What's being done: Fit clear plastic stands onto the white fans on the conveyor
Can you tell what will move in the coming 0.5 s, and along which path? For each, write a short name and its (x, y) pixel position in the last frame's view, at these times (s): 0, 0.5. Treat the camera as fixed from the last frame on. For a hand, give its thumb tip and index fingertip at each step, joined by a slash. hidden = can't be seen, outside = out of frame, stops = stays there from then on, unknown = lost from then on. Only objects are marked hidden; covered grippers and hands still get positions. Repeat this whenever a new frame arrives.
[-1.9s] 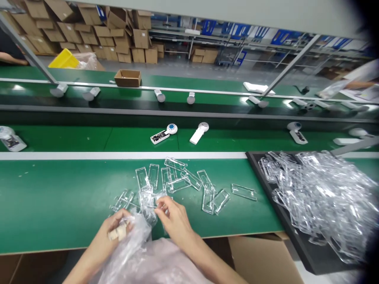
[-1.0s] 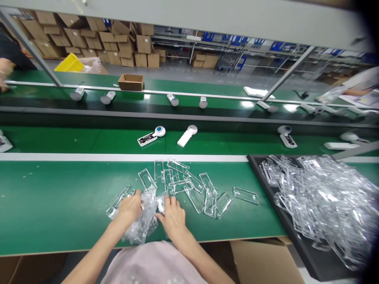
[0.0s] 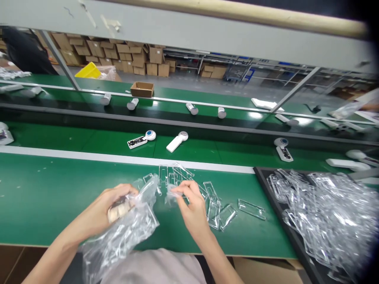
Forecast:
bunch of clear plastic bags: (121, 235) (110, 214)
small clear plastic bag: (172, 196) (158, 199)
left hand: (136, 199)/(136, 198) (130, 184)/(132, 186)
right hand: (178, 192)/(170, 192) (157, 180)/(156, 160)

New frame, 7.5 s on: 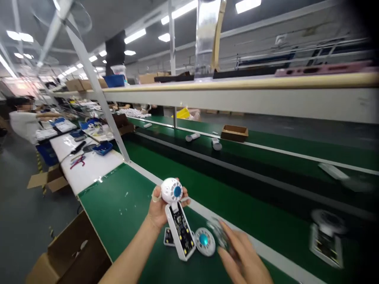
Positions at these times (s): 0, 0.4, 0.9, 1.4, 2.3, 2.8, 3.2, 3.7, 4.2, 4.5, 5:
white fan with blue hub: (178, 217) (182, 224) (176, 207) (187, 214) (196, 184) (179, 168) (179, 168) (179, 168) (179, 168) (179, 168) hidden
white fan with blue hub: (327, 238) (327, 238) (327, 238) (327, 238) (327, 238) (327, 238) (303, 218) (274, 194) (280, 204) (271, 220) (274, 246)
clear plastic stand: (220, 235) (188, 238) (178, 220) (201, 222) (203, 195) (180, 174) (180, 174) (180, 174) (180, 174) (180, 174) hidden
clear plastic stand: hidden hidden hidden hidden hidden (256, 281) (245, 262) (247, 210) (260, 218) (262, 235) (275, 259)
left hand: (159, 185)/(176, 181) (163, 194)/(182, 187) (164, 191)/(186, 182) (198, 216)/(194, 205) (201, 184)/(197, 184) unknown
right hand: (217, 245)/(214, 219) (184, 239)/(187, 211) unknown

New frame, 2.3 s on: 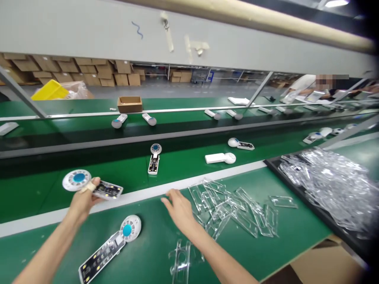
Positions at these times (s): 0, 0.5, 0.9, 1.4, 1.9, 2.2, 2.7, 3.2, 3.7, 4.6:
white fan with blue hub: (93, 186) (59, 182) (59, 182) (59, 182) (59, 182) (59, 182) hidden hidden hidden hidden
white fan with blue hub: (155, 159) (155, 159) (148, 161) (136, 165) (138, 175) (142, 188) (153, 197) (114, 168) (9, 187) (9, 187)
white fan with blue hub: (220, 159) (220, 159) (220, 159) (220, 159) (220, 159) (220, 159) (220, 159) (220, 159) (176, 162) (162, 175)
clear plastic stand: (108, 190) (66, 187) (66, 187) (66, 187) (66, 187) (66, 187) hidden hidden hidden hidden
clear plastic stand: hidden (170, 213) (164, 208) (147, 178) (151, 180) (154, 191) (162, 198) (115, 176) (7, 195) (7, 195)
clear plastic stand: hidden hidden hidden hidden hidden (199, 200) (199, 200) (198, 199) (196, 197) (165, 183)
right hand: (164, 201)/(165, 200) (175, 207)/(170, 200) (163, 216)/(160, 213) (148, 181)/(149, 165) (151, 190)/(152, 170) (164, 182)/(159, 175) (181, 175)/(173, 190) (214, 211)/(194, 201) (210, 198)/(194, 194) (163, 191)/(165, 169)

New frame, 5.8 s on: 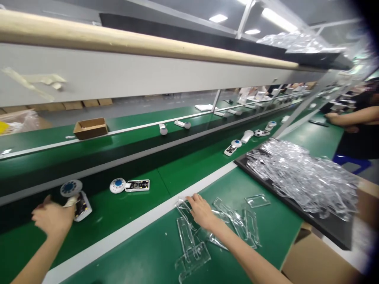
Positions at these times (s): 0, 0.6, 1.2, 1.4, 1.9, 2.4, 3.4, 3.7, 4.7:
white fan with blue hub: outside outside outside outside outside outside outside outside (108, 270)
white fan with blue hub: (77, 200) outside stops
white fan with blue hub: (129, 186) (98, 196) outside outside outside outside (20, 241) stops
clear plastic stand: (186, 211) (184, 202) (141, 262) (143, 260) (91, 260) (105, 258) (35, 240) stops
clear plastic stand: hidden hidden hidden hidden hidden hidden outside outside (132, 256)
left hand: (83, 192)/(58, 194) (111, 180)/(100, 181) (33, 246)/(54, 233) (4, 267)/(41, 246) outside/(22, 261) (58, 274)/(81, 249) outside/(72, 265) outside outside/(69, 275)
right hand: (195, 210)/(187, 198) (180, 204)/(178, 202) (149, 262)/(125, 274) (146, 260)/(128, 256) outside/(61, 260) outside/(80, 256) outside outside outside/(106, 268)

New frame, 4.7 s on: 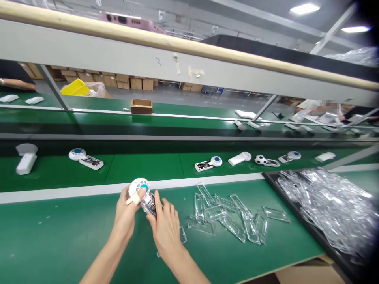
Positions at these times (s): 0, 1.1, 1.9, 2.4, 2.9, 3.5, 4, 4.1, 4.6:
white fan with blue hub: (146, 200) (130, 176) (90, 163) (90, 163) (90, 163) hidden hidden hidden hidden
white fan with blue hub: (208, 164) (208, 164) (190, 162) (190, 164) (167, 188) (195, 207) (163, 157) (156, 149) (139, 171)
white fan with blue hub: (240, 159) (240, 159) (240, 159) (240, 159) (240, 159) (240, 159) (240, 159) (240, 159) (222, 149)
clear plastic stand: (151, 207) (136, 187) (91, 167) (91, 167) (91, 167) hidden hidden hidden hidden
clear plastic stand: hidden hidden hidden (187, 178) (170, 197) (201, 208) (162, 166) (157, 167) (139, 172)
clear plastic stand: hidden hidden (206, 196) (206, 196) (206, 196) (206, 196) (205, 191) (202, 191) (208, 188)
left hand: (146, 188)/(140, 183) (146, 172)/(143, 172) (197, 166)/(193, 159) (186, 154)/(178, 151) (165, 176)/(163, 171) (197, 201)/(188, 195) (162, 155)/(155, 156) (166, 149)/(156, 145) (195, 159)/(192, 151)
right hand: (152, 212)/(155, 192) (168, 204)/(165, 202) unknown

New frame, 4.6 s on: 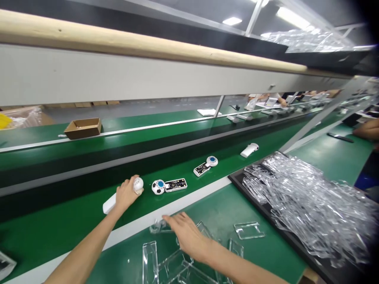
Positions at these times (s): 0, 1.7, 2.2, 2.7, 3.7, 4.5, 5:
white fan with blue hub: (123, 196) outside (91, 245) (8, 232) (8, 232) hidden hidden
white fan with soccer-ball head: (169, 186) (169, 186) (169, 186) (152, 202) (105, 245) outside outside
clear plastic stand: (160, 226) (130, 268) (115, 253) hidden hidden hidden hidden
clear plastic stand: hidden hidden hidden (192, 240) (115, 256) (123, 278) outside
left hand: (141, 187)/(138, 176) outside/(119, 259) (103, 236)/(101, 233) unknown
right hand: (176, 229)/(162, 219) (161, 218)/(140, 241) (153, 228)/(142, 244) (199, 251)/(188, 246) (119, 261)/(118, 230) (146, 251)/(137, 234) (152, 229)/(135, 262)

